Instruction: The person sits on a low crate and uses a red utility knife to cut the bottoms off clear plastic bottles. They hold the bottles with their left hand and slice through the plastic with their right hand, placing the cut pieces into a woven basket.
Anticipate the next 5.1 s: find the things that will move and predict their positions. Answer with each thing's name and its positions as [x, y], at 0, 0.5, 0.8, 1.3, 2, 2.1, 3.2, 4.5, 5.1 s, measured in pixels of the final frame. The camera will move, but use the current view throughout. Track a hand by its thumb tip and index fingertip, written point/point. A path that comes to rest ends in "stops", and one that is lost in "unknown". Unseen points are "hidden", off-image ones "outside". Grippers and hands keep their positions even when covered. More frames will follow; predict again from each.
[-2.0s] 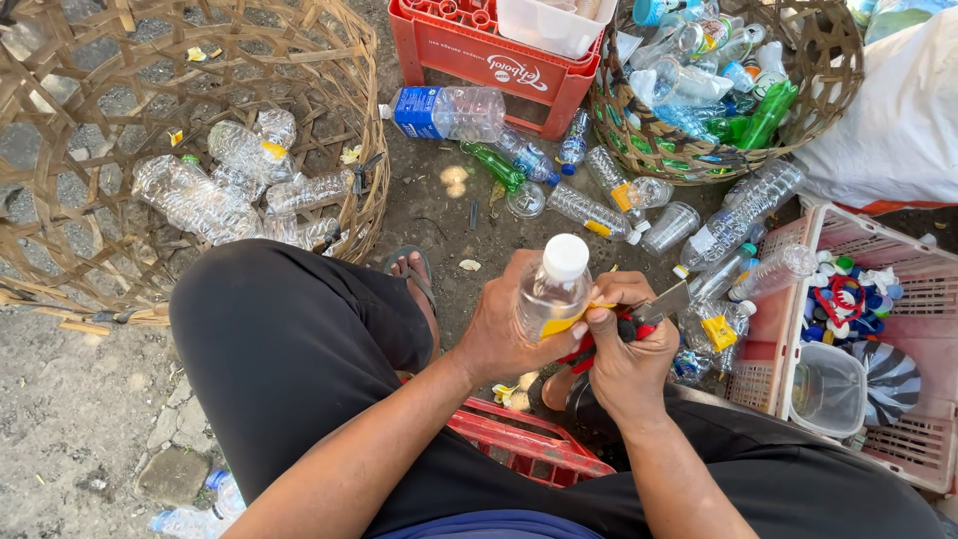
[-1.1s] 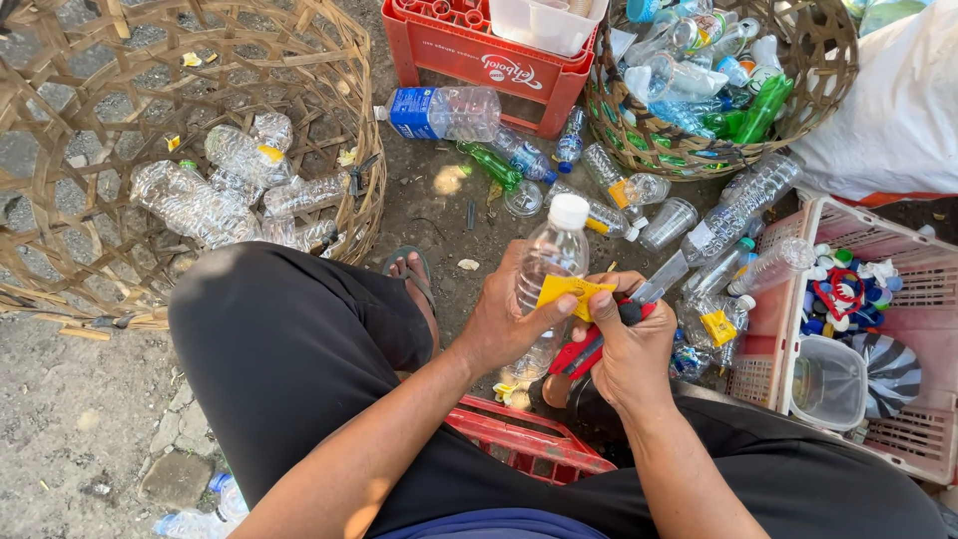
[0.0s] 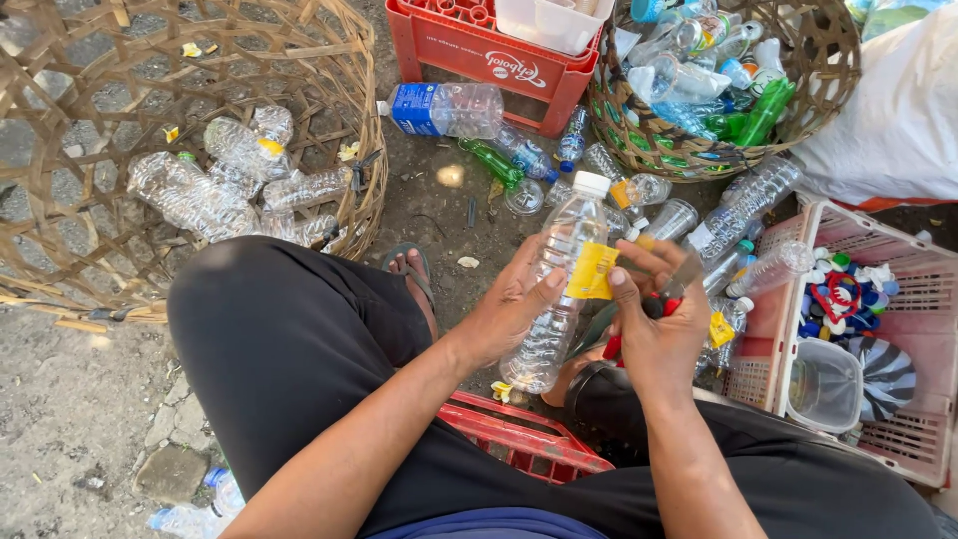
clear plastic bottle: [557, 287] [547, 280] [553, 297] [557, 284] [553, 282] [554, 282] [552, 291] [546, 346] [544, 348]
red utility knife: [653, 307] [664, 307] [644, 306] [667, 318] [635, 318] [631, 318] [625, 313] [652, 329] [653, 331]
yellow bottle label: [591, 271] [579, 261] [577, 287] [583, 270] [579, 262] [579, 261] [575, 264] [589, 333] [589, 333]
white bottle cap: [591, 184] [558, 174] [573, 196] [555, 184] [544, 200] [545, 198] [548, 201] [613, 259] [612, 260]
left hand: [569, 271]/[580, 235] [548, 259]/[555, 230] [548, 282]/[558, 247] [563, 280]/[553, 236] [572, 292]/[547, 229] [575, 290]/[551, 229] [564, 276]/[546, 237] [583, 300]/[595, 282] [574, 302]/[588, 283]
right hand: [618, 268]/[644, 246] [636, 271]/[633, 278] [595, 281]/[597, 288] [616, 283]/[627, 275] [587, 290]/[611, 255] [588, 286]/[612, 251] [587, 286]/[608, 253] [605, 308]/[604, 310] [603, 310]/[604, 310]

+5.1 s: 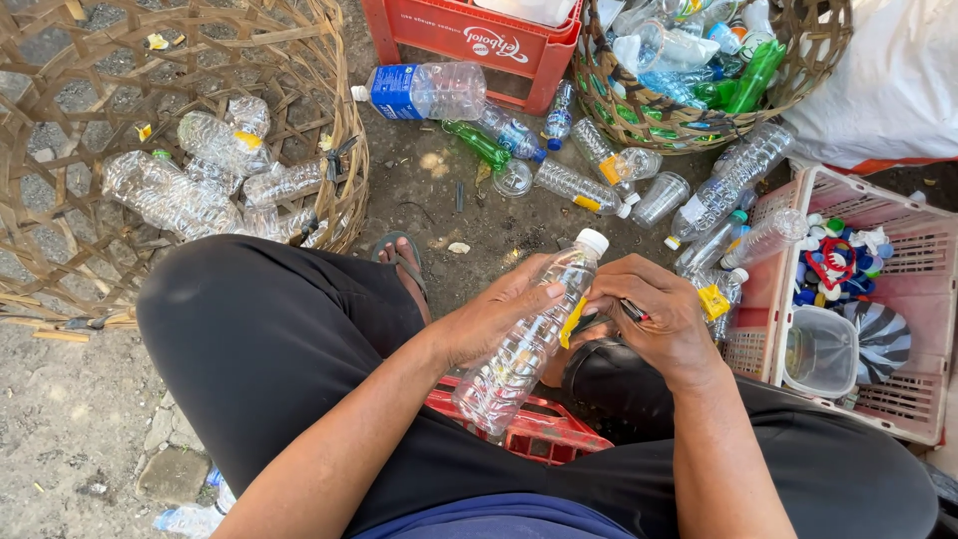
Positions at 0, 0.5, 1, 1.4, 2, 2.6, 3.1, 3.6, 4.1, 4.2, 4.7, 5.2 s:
red utility knife: [636, 313] [642, 309] [644, 313] [629, 311] [639, 312] [649, 302] [631, 330] [614, 336] [633, 330] [630, 328] [627, 324] [654, 315]
white bottle cap: [593, 243] [595, 234] [595, 230] [588, 233] [593, 232] [594, 233] [593, 251] [597, 266] [599, 253] [597, 254] [592, 256] [599, 248]
left hand: [555, 289]/[571, 268] [565, 287]/[583, 262] [562, 281]/[581, 255] [564, 284]/[576, 259] [555, 274]/[572, 259] [551, 275]/[571, 261] [553, 279]/[572, 281] [571, 291]/[584, 290] [556, 284]/[580, 280] [553, 289]/[577, 283] [564, 288]/[578, 286] [568, 283]/[580, 278]
right hand: [586, 294]/[587, 294] [590, 291]/[593, 288] [596, 284]/[592, 282] [586, 274]/[582, 284] [594, 274]/[592, 283] [596, 280]/[605, 270] [608, 290]/[598, 295] [607, 298]/[589, 298] [587, 311]/[587, 307] [585, 312]/[588, 304] [583, 309]/[582, 307] [598, 310]/[606, 297]

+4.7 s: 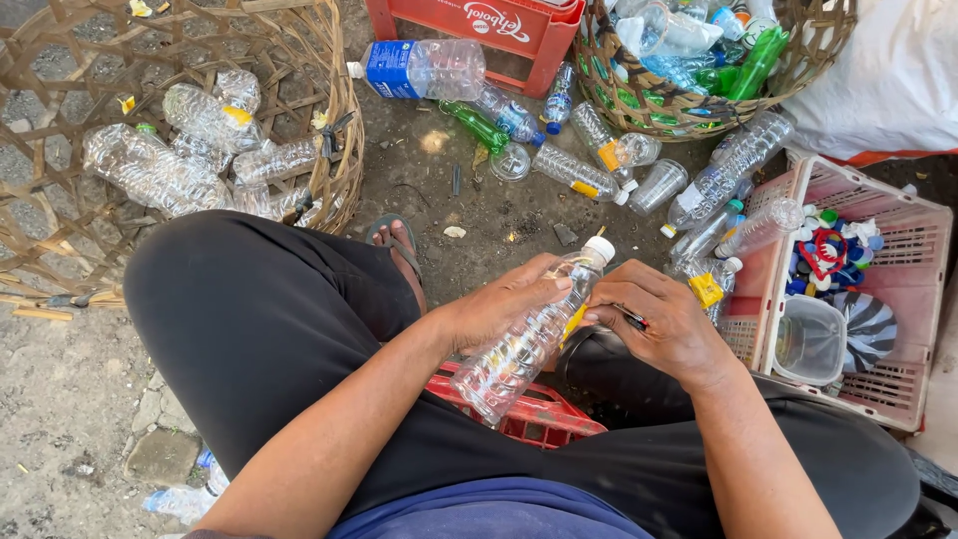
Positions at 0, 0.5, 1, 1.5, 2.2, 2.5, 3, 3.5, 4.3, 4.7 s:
red utility knife: [633, 319] [660, 310] [630, 332] [618, 333] [651, 328] [640, 327] [666, 316] [644, 316] [651, 317] [629, 308]
right hand: [588, 303]/[588, 301] [602, 303]/[611, 291] [611, 286]/[609, 294] [605, 290]/[607, 294] [609, 292]/[612, 301] [609, 286]/[610, 300] [605, 293]/[627, 281] [604, 288]/[606, 276] [596, 279]/[609, 269] [597, 279]/[600, 243]

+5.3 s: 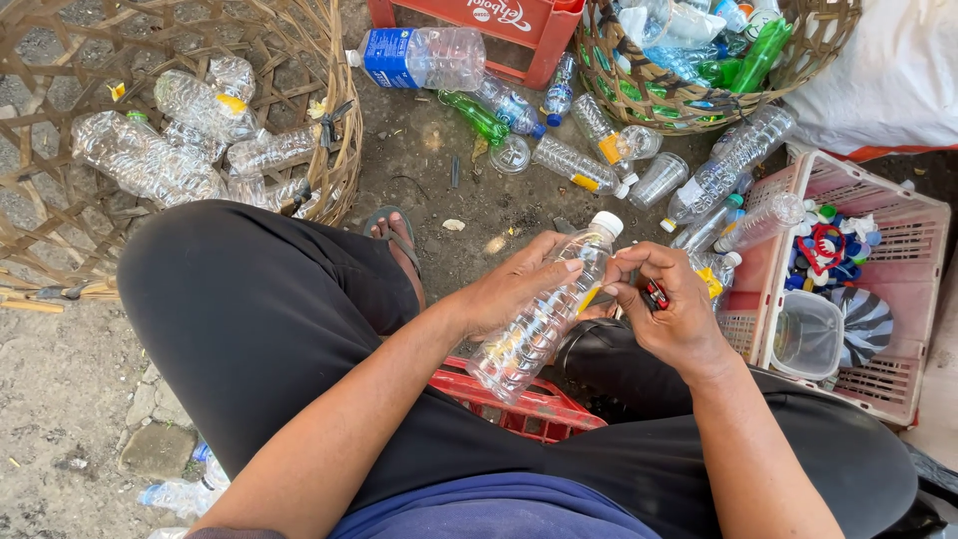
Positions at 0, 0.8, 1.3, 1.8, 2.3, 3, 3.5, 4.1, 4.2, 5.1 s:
clear plastic bottle: [543, 310] [547, 307] [543, 314] [545, 317] [544, 312] [561, 351] [563, 354] [564, 330] [568, 291] [590, 287]
red utility knife: [656, 296] [666, 312] [653, 301] [667, 306] [653, 315] [722, 368] [733, 365] [710, 349] [694, 331] [688, 288]
yellow bottle label: [588, 298] [589, 300] [585, 310] [588, 318] [587, 307] [611, 364] [615, 369] [628, 326] [623, 270] [637, 256]
white bottle cap: [608, 225] [612, 222] [611, 226] [624, 234] [618, 221] [659, 246] [667, 257] [644, 208] [592, 158] [561, 185]
left hand: [572, 264]/[581, 252] [580, 262]/[594, 252] [577, 270]/[592, 254] [583, 276]/[600, 260] [566, 254]/[593, 246] [585, 282]/[626, 277] [587, 297]/[630, 280] [569, 271]/[617, 247] [551, 246]/[586, 199] [590, 295]/[585, 229]
right hand: [608, 280]/[623, 253] [595, 284]/[617, 263] [595, 284]/[605, 258] [605, 298]/[617, 286] [583, 303]/[599, 279] [631, 337]/[679, 360] [646, 353]/[695, 367] [632, 381]/[694, 355] [646, 337]/[693, 308] [636, 258]/[650, 262]

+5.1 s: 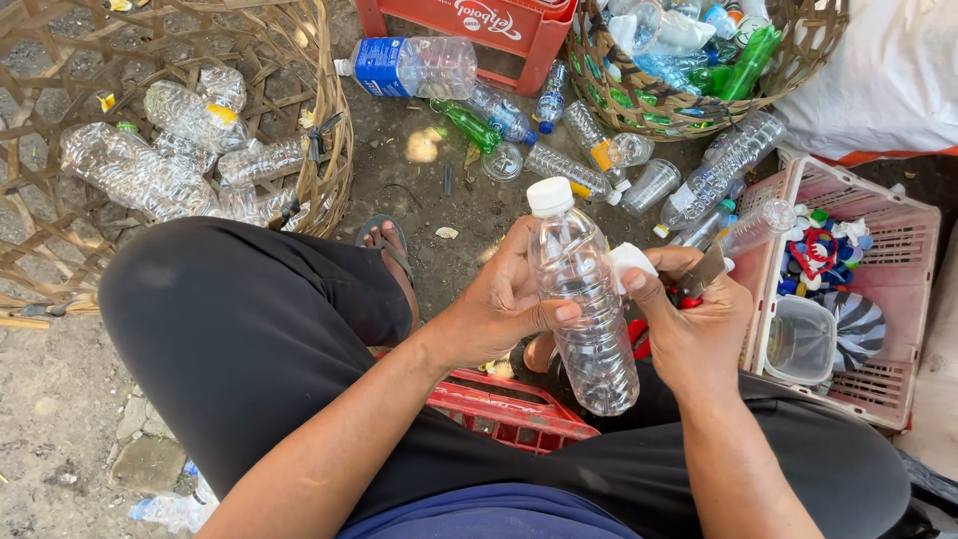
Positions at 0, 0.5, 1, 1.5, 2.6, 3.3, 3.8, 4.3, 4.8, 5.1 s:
clear plastic bottle: [581, 299] [584, 296] [587, 299] [587, 302] [587, 317] [587, 319] [567, 320] [628, 366] [577, 329] [584, 328]
red utility knife: [681, 296] [674, 302] [673, 296] [675, 293] [682, 296] [671, 295] [686, 312] [752, 380] outside outside
yellow bottle label: [629, 265] [619, 269] [625, 268] [633, 273] [624, 258] [634, 275] [599, 283] [685, 327] [907, 535] [813, 534]
white bottle cap: [549, 196] [558, 245] [562, 248] [566, 252] [531, 223] [564, 246] [525, 212] [580, 257] [581, 215] [589, 220]
left hand: [581, 308]/[575, 240] [591, 338]/[574, 249] [591, 328]/[584, 250] [594, 336]/[585, 252] [571, 344]/[578, 244] [590, 355]/[594, 265] [553, 330]/[567, 261] [613, 367]/[627, 294] [576, 309]/[587, 265] [588, 319]/[596, 264]
right hand: [628, 267]/[642, 271] [611, 280]/[624, 284] [624, 259]/[629, 275] [639, 252]/[639, 267] [630, 272]/[657, 260] [609, 269]/[642, 268] [619, 311]/[626, 290] [691, 342]/[688, 346] outside/[925, 537] outside

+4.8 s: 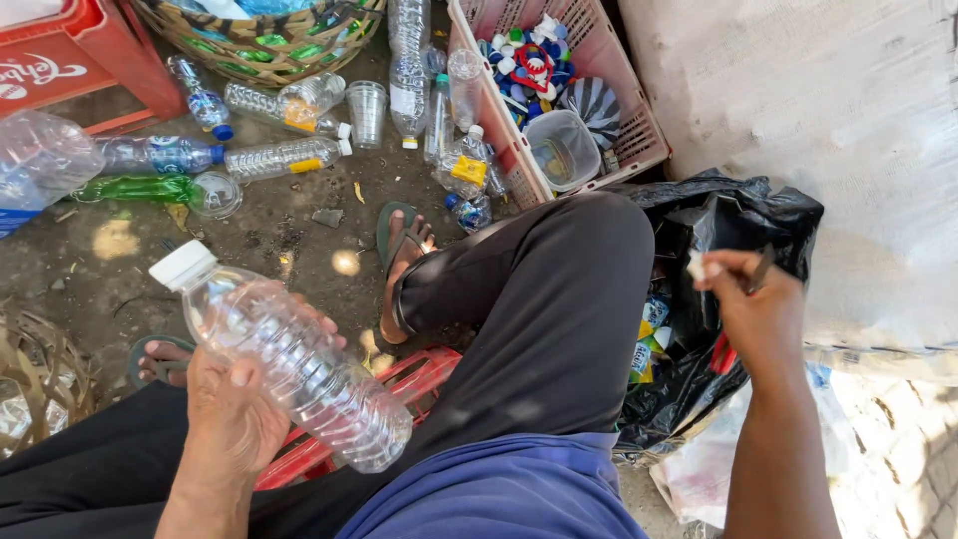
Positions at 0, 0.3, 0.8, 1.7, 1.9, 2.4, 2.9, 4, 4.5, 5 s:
clear plastic bottle: [292, 364] [303, 353] [297, 360] [304, 342] [301, 339] [290, 338] [258, 330] [279, 335] [259, 277] [262, 309]
red utility knife: [744, 302] [714, 380] [766, 263] [425, 282] [471, 297] [454, 322] [452, 284] [608, 3] [316, 254] [331, 285]
yellow bottle label: [698, 268] [666, 301] hidden hidden hidden hidden hidden hidden hidden hidden
white bottle cap: [183, 265] [207, 257] [306, 262] [355, 287] [336, 281] [322, 276] [285, 265] [536, 31] hidden hidden
left hand: [244, 367]/[271, 287] [288, 350]/[272, 282] [335, 374]/[293, 304] [336, 369]/[279, 305] [333, 370]/[276, 308] [335, 364]/[271, 308] [300, 359]/[225, 307] [273, 336]/[237, 279] [230, 267]/[188, 283] [249, 303]/[221, 321]
right hand: [716, 271]/[708, 260] [687, 302]/[685, 299] [729, 263]/[747, 258] [362, 298]/[365, 286] [432, 319]/[423, 251] [422, 290]/[420, 295] [453, 292]/[445, 302] [566, 25]/outside [317, 262]/[344, 255] [330, 290]/[350, 279]

